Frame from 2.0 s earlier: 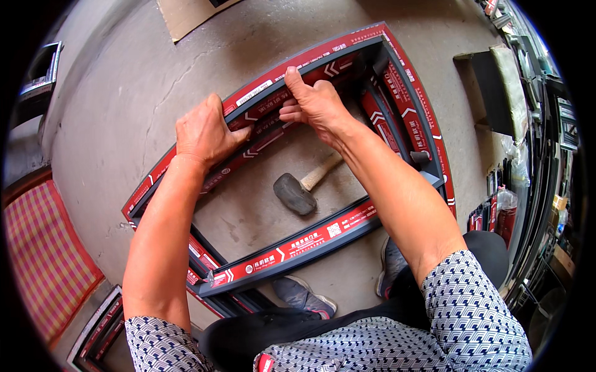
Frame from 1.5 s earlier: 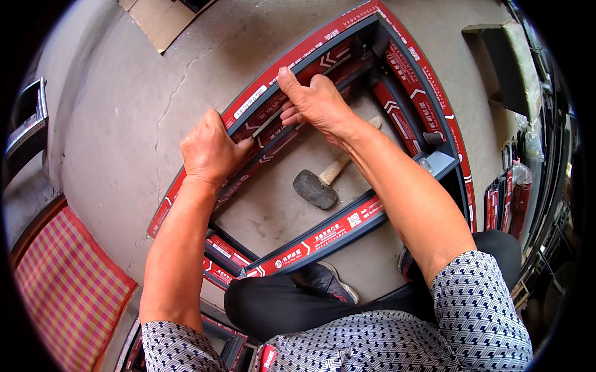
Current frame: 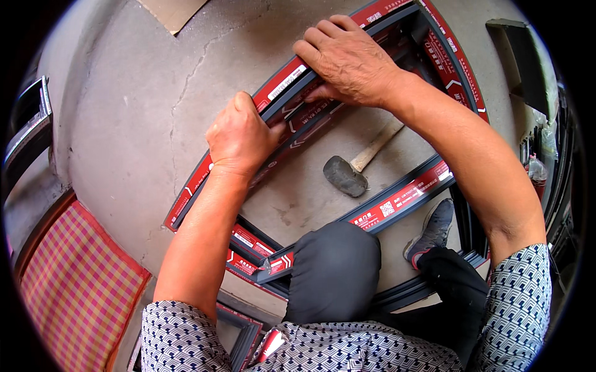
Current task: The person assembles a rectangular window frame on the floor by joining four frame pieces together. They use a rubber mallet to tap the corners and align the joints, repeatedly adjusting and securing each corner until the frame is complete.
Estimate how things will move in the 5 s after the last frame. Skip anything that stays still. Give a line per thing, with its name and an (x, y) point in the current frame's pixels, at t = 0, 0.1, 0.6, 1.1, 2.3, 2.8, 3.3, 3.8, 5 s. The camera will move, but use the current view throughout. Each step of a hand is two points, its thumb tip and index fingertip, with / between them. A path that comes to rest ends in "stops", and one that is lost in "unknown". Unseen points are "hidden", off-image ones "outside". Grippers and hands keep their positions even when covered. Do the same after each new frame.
left hand: (276, 123)/(248, 112) (279, 120)/(248, 110) (278, 96)/(248, 112) (276, 97)/(246, 115) (282, 94)/(255, 104) (284, 95)/(255, 107) (285, 102)/(248, 102) (295, 97)/(254, 100) (290, 90)/(252, 98)
right hand: (311, 87)/(306, 53) (313, 88)/(305, 51) (310, 87)/(306, 52) (308, 91)/(305, 56) (306, 87)/(309, 56) (285, 72)/(310, 57) (290, 54)/(310, 54) (289, 54)/(309, 55) (376, 154)/(372, 142)

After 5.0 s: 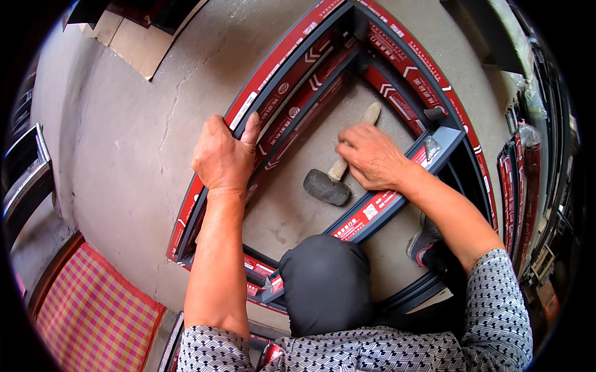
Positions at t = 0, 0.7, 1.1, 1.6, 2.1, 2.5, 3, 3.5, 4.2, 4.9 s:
rubber mallet with wooden handle: (333, 179) (309, 129) (345, 81) (349, 71) (368, 55) (356, 63) (314, 191) (232, 211) (225, 219) (221, 230)
left hand: (254, 116)/(223, 130) (253, 117)/(223, 131) (253, 118)/(222, 133) (251, 119)/(220, 133) (251, 118)/(220, 135) (256, 115)/(226, 132) (268, 108)/(235, 124) (273, 107)/(238, 119) stops
right hand: (352, 160)/(344, 149) (321, 141)/(332, 127) (310, 91)/(302, 115) (315, 84)/(314, 107) (330, 71)/(327, 91) (326, 88)/(332, 105) (337, 158)/(338, 159) (277, 198)/(265, 191) (262, 212)/(255, 193) (246, 220)/(245, 213)

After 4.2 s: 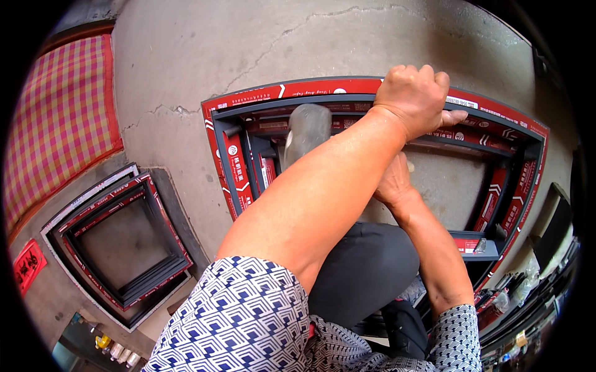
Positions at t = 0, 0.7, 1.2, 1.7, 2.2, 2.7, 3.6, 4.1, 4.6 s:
rubber mallet with wooden handle: (308, 131) (293, 136) (276, 155) (262, 148) (260, 139) (310, 157) (388, 191) stops
left hand: (459, 118)/(430, 91) (460, 118)/(430, 90) (463, 118)/(433, 90) (462, 118)/(433, 92) (464, 116)/(434, 89) (465, 111)/(433, 77) (259, 155)/(224, 144) (262, 161)/(228, 147) (262, 164)/(229, 149)
right hand: (348, 161)/(357, 141) (328, 152)/(332, 146) (322, 155)/(333, 149) (305, 156)/(316, 147) (303, 150)/(313, 143) (389, 190)/(394, 181) (435, 223)/(437, 207) (428, 213)/(439, 204) (429, 218)/(441, 207)

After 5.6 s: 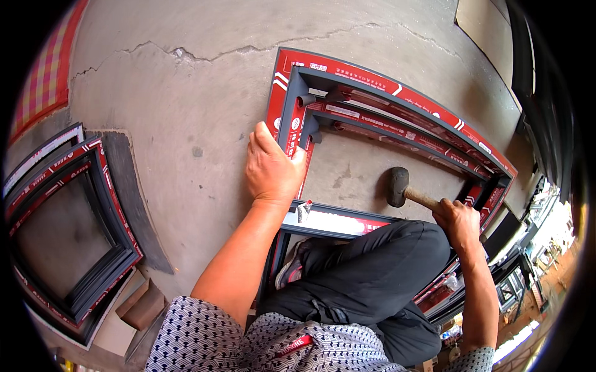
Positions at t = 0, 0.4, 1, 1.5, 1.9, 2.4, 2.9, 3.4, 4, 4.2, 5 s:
left hand: (295, 149)/(259, 122) (297, 149)/(262, 122) (300, 147)/(266, 123) (299, 148)/(266, 123) (297, 147)/(262, 123) (294, 145)/(258, 122) (295, 140)/(256, 120) (297, 130)/(261, 118) (295, 125)/(257, 118) (296, 128)/(256, 120) (294, 132)/(263, 121)
right hand: (437, 215)/(446, 208) (437, 216)/(447, 208) (438, 216)/(448, 209) (439, 216)/(449, 210) (437, 215)/(447, 210) (435, 215)/(446, 209) (436, 211)/(445, 207) (438, 207)/(447, 203) (437, 204)/(447, 200) (436, 206)/(446, 201) (436, 194)/(440, 192)

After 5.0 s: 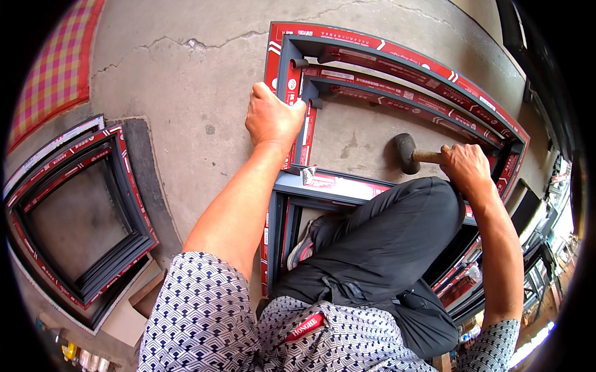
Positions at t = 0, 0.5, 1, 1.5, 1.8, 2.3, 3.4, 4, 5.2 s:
rubber mallet with wooden handle: (413, 155) (383, 125) (354, 96) (347, 102) (321, 102) (313, 94) (324, 113) (323, 102) (352, 116)
left hand: (297, 101)/(268, 93) (300, 88)/(272, 95) (298, 102)/(274, 95) (299, 115)/(276, 98) (300, 113)/(282, 97) (299, 110)/(280, 97) (266, 95)/(272, 102) (283, 100)/(273, 98) (289, 102)/(275, 101)
right hand: (447, 160)/(451, 158) (423, 164)/(436, 172) (342, 154)/(348, 158) (319, 154)/(329, 158) (291, 166)/(308, 160) (293, 164)/(311, 152) (298, 186)/(318, 170) (306, 173)/(322, 159) (323, 157)/(326, 163)

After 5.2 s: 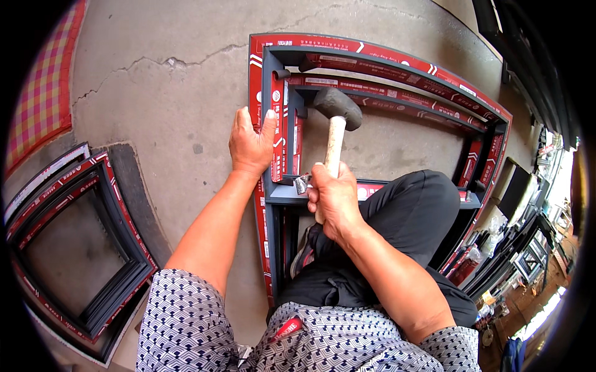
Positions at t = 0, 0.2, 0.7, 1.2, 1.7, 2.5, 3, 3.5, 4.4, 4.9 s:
rubber mallet with wooden handle: (337, 121) (310, 120) (310, 122) (333, 125) (385, 113) (365, 133) (366, 133) (367, 131) (378, 127) (378, 128)
left hand: (273, 114)/(259, 114) (272, 112)/(258, 111) (269, 109)/(255, 113) (270, 109)/(254, 113) (271, 114)/(255, 114) (271, 116)/(255, 117) (270, 118)/(255, 119) (264, 119)/(252, 119) (250, 113)/(240, 113) (246, 108)/(234, 108)
right hand: (313, 164)/(317, 170) (299, 172)/(305, 176) (299, 174)/(305, 175) (317, 172)/(323, 177) (394, 164)/(394, 152) (393, 166)/(389, 147) (389, 165)/(390, 152) (387, 161)/(388, 156) (369, 159)/(370, 151) (360, 155)/(360, 151)

